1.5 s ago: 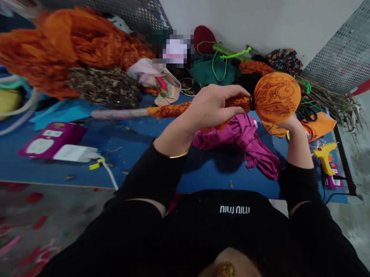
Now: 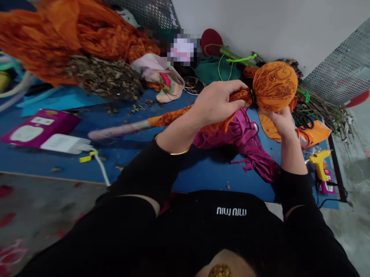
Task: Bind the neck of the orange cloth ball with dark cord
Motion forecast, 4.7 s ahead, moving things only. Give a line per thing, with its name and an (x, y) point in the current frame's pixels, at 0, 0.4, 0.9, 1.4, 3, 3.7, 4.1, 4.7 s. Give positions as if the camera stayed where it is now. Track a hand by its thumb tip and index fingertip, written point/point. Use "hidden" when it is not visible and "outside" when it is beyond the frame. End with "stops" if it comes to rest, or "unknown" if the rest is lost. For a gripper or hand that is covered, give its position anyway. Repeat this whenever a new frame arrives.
orange cloth ball on a wrapped stick: (275, 86) (273, 80) (279, 92) (270, 91) (264, 119) (282, 111) (279, 88) (276, 91)
dark cord with its small ball: (230, 151) (227, 151) (228, 151) (229, 152) (243, 154) (236, 152) (230, 152) (227, 152)
left hand: (243, 104)/(248, 94) (241, 100)/(247, 91) (249, 108)/(252, 101) (247, 107)/(246, 104) (252, 119)/(253, 119) (250, 118)/(255, 111) (245, 104)/(249, 97) (248, 110)/(252, 104)
right hand: (260, 108)/(264, 104) (258, 116)/(254, 126) (271, 105)/(262, 123) (267, 109)/(256, 124) (269, 103)/(264, 119) (278, 98)/(282, 108) (253, 110)/(252, 109) (269, 115)/(258, 126)

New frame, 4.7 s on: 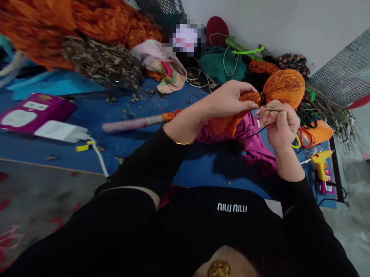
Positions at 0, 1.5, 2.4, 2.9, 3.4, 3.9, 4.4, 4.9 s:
orange cloth ball on a wrapped stick: (284, 88) (271, 114) (271, 120) (278, 113) (288, 94) (283, 77) (284, 88) (285, 93)
dark cord with its small ball: (231, 148) (237, 149) (239, 148) (235, 148) stops
left hand: (253, 106)/(258, 100) (248, 117)/(251, 113) (258, 116)/(260, 117) (249, 112)/(257, 106) (253, 108)/(260, 100) (249, 96)/(257, 89) (250, 103)/(259, 93) (252, 105)/(256, 97)
right hand: (278, 112)/(264, 123) (278, 98)/(268, 110) (269, 103)/(270, 114) (323, 79)/(309, 98) (258, 109)/(259, 108) (262, 115)/(254, 121) (273, 107)/(261, 120) (274, 106)/(262, 121)

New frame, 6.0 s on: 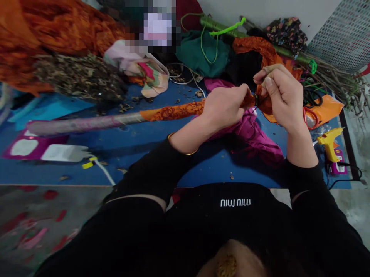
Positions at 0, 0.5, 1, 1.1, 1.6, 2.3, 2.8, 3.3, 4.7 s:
orange cloth ball on a wrapped stick: (265, 99) (264, 98) (264, 100) (264, 99) (273, 96) (269, 49) (274, 61) (271, 68) (261, 101)
dark cord with its small ball: (234, 142) (238, 142) (238, 142) (239, 142) (237, 143) (231, 142) (227, 143) (227, 144) (236, 143)
left hand: (240, 104)/(245, 96) (247, 101)/(253, 98) (248, 102)/(255, 98) (247, 101)/(253, 99) (237, 102)/(249, 92) (231, 82)/(241, 68) (238, 89)/(247, 71) (239, 90)/(244, 80) (245, 106)/(252, 96)
right hand: (265, 76)/(262, 98) (264, 78)/(264, 96) (264, 78)/(261, 94) (261, 78)/(263, 97) (308, 50)/(304, 72) (241, 91)/(240, 98) (263, 83)/(249, 100) (257, 87)/(246, 107) (260, 75)/(255, 95)

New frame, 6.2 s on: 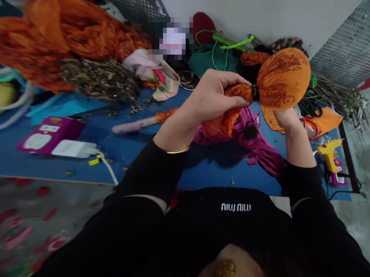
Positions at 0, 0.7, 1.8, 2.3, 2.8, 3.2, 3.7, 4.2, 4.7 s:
orange cloth ball on a wrapped stick: (283, 78) (278, 73) (269, 81) (265, 106) (268, 110) (268, 110) (280, 110) (283, 70) (275, 68)
dark cord with its small ball: (250, 132) (246, 132) (249, 133) (251, 133) (254, 133) (255, 134) (254, 140) (252, 137) (248, 133)
left hand: (245, 101)/(252, 92) (246, 98)/(254, 89) (243, 104)/(248, 97) (247, 113)/(251, 106) (246, 114)/(255, 105) (251, 111)/(253, 106) (247, 115)/(256, 107) (243, 96)/(248, 86) (240, 92)/(248, 83)
right hand: (258, 99)/(257, 98) (270, 95)/(255, 106) (271, 98)/(260, 110) (265, 91)/(256, 103) (271, 87)/(262, 101) (273, 86)/(263, 101) (300, 69)/(295, 87) unknown

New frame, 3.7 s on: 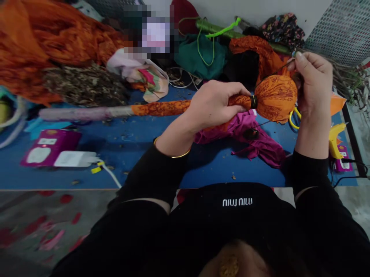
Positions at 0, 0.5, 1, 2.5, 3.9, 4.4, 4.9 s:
orange cloth ball on a wrapped stick: (276, 98) (274, 50) (265, 50) (262, 92) (277, 95) (268, 46) (272, 62)
dark cord with its small ball: (251, 133) (247, 130) (241, 126) (246, 126) (272, 125) (244, 86) (251, 95)
left hand: (241, 107)/(250, 97) (232, 86)/(238, 74) (229, 82)/(238, 71) (239, 100)/(243, 91) (239, 105)/(249, 95) (228, 79)/(236, 69) (238, 90)/(247, 76)

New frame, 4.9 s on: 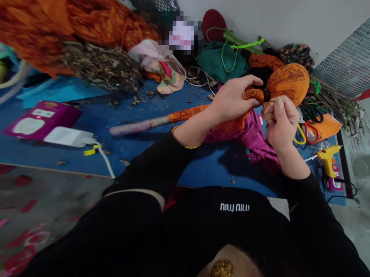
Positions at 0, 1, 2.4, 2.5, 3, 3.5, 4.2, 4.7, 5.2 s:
orange cloth ball on a wrapped stick: (288, 84) (291, 82) (281, 84) (278, 85) (276, 85) (273, 85) (281, 71) (280, 75) (275, 84)
dark cord with its small ball: (269, 108) (266, 116) (260, 115) (258, 116) (257, 117) (257, 119) (260, 106) (259, 101) (260, 102)
left hand: (253, 101)/(263, 90) (253, 99)/(258, 90) (257, 110)/(256, 107) (252, 110)/(251, 110) (252, 113)/(258, 104) (245, 109)/(242, 99) (236, 97)/(237, 89) (239, 100)/(249, 78) (239, 103)/(244, 96)
right hand: (278, 98)/(265, 112) (271, 90)/(271, 111) (262, 92)/(264, 109) (261, 91)/(263, 110) (255, 92)/(259, 108) (256, 88)/(262, 111) (248, 102)/(248, 102) (256, 105)/(257, 111) (260, 107)/(258, 112)

